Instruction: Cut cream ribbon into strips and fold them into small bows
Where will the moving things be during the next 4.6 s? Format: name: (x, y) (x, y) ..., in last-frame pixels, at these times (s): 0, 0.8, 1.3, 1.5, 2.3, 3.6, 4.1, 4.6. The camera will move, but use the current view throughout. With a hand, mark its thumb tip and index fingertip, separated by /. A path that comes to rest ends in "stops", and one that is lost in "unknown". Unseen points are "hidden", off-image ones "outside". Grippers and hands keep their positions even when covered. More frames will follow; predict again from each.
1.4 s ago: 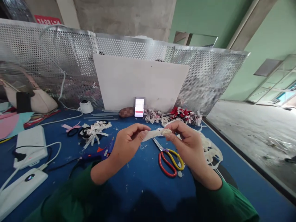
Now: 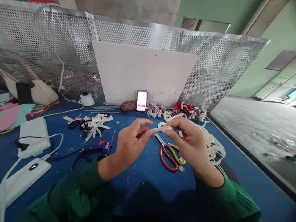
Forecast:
cream ribbon strip: (163, 129) (159, 132) (160, 132) (161, 131) (163, 128) (159, 134) (157, 131) (159, 131)
left hand: (154, 130)/(153, 127) (152, 131)/(158, 132) (154, 133)/(159, 134) (154, 133)/(157, 136) (153, 130)/(155, 129) (152, 130)/(154, 131) (153, 129)/(156, 128) (154, 132)/(159, 133)
right hand: (166, 128)/(166, 131) (160, 131)/(157, 131) (159, 132)/(158, 132) (161, 130)/(160, 132) (166, 128)/(166, 130) (158, 134)/(157, 135) (159, 132)/(155, 129) (158, 132)/(155, 128)

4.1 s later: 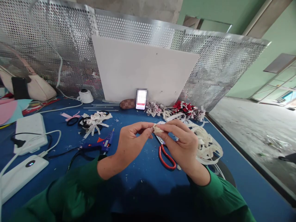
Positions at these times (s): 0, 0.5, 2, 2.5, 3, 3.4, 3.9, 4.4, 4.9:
left hand: (153, 128)/(156, 126) (154, 130)/(159, 131) (153, 128)/(154, 129) (153, 129)/(156, 130) (154, 131)/(158, 132) (154, 124)/(156, 131) (156, 130)/(153, 132) (153, 128)/(154, 131) (152, 128)/(156, 130)
right hand: (159, 130)/(156, 127) (158, 130)/(155, 126) (160, 130)/(160, 130) (159, 130)/(155, 127) (158, 131)/(157, 131) (160, 127)/(161, 131) (161, 127)/(161, 130) (159, 129)/(159, 130) (159, 129)/(155, 129)

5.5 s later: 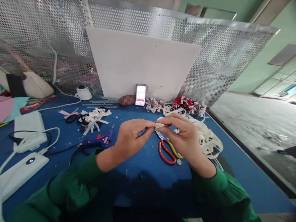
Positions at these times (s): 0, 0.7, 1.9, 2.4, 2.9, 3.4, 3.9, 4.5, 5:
cream ribbon strip: (160, 125) (160, 123) (161, 123) (158, 123) (159, 125) (157, 127) (155, 125) (158, 125) (161, 139)
left hand: (154, 128)/(158, 129) (152, 121)/(156, 127) (154, 124)/(153, 127) (152, 125)/(156, 125) (155, 127)/(157, 129) (149, 123)/(152, 125) (152, 122)/(154, 122) (157, 128)/(159, 127) (162, 132)/(158, 139)
right hand: (158, 126)/(157, 125) (160, 123)/(160, 125) (159, 125)/(160, 126) (158, 125)/(155, 124) (157, 127)/(155, 127) (155, 127)/(155, 128) (156, 126)/(153, 123) (160, 125)/(156, 123) (161, 134)/(158, 136)

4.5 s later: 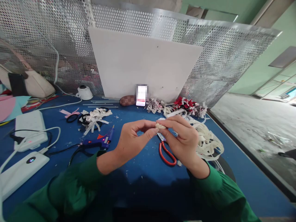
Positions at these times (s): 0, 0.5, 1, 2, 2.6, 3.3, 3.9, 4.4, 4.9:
cream ribbon strip: (160, 126) (163, 140) (162, 142) (145, 149) stops
left hand: (158, 129)/(160, 128) (164, 133)/(159, 140) (166, 137)/(161, 156) (148, 147)/(144, 158) (150, 147)/(146, 157) (149, 146)/(145, 153) (148, 145)/(146, 154) (149, 147)/(147, 152) (149, 147)/(146, 151)
right hand: (161, 126)/(157, 124) (162, 135)/(159, 137) (161, 141)/(160, 146) (144, 148)/(142, 155) (145, 148)/(143, 156) (143, 147)/(141, 147) (144, 147)/(144, 150) (144, 148)/(143, 149) (147, 144)/(146, 142)

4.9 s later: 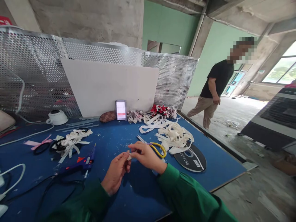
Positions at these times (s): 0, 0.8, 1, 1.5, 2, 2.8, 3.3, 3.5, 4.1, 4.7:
bunch of grey and white bows: (172, 113) (172, 113) (172, 113) (195, 118) (205, 147) hidden hidden hidden hidden hidden
left hand: (132, 152)/(131, 159) (135, 153)/(133, 163) (135, 154)/(133, 163) (135, 154)/(133, 163) (135, 154)/(134, 162) (128, 148)/(129, 155) (129, 147)/(131, 158) (129, 149)/(131, 159) (128, 149)/(129, 161) (127, 148)/(130, 160)

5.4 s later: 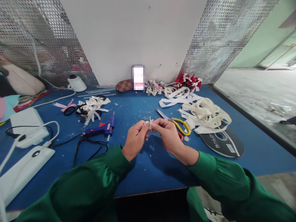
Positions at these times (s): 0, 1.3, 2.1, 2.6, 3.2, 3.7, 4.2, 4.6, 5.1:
cream ribbon strip: (150, 125) (153, 121) (158, 111) (150, 122) (147, 121) (146, 120) (146, 119) (149, 124) (161, 127)
scissors with red and yellow handles: (175, 124) (175, 124) (175, 124) (175, 124) (174, 126) (170, 125) (175, 131) (179, 135) (209, 140)
left hand: (149, 123)/(149, 134) (150, 124)/(150, 125) (133, 89)/(132, 88) (154, 115)/(154, 120) (157, 130)/(160, 130) (153, 128)/(160, 131) (154, 125)/(160, 123) (149, 120)/(154, 122) (133, 98)/(133, 99)
right hand: (150, 124)/(153, 129) (152, 128)/(155, 107) (197, 107)/(196, 104) (182, 138)/(178, 134) (175, 137)/(176, 130) (177, 133)/(175, 119) (165, 137)/(169, 128) (169, 145)/(168, 133) (194, 145)/(192, 132)

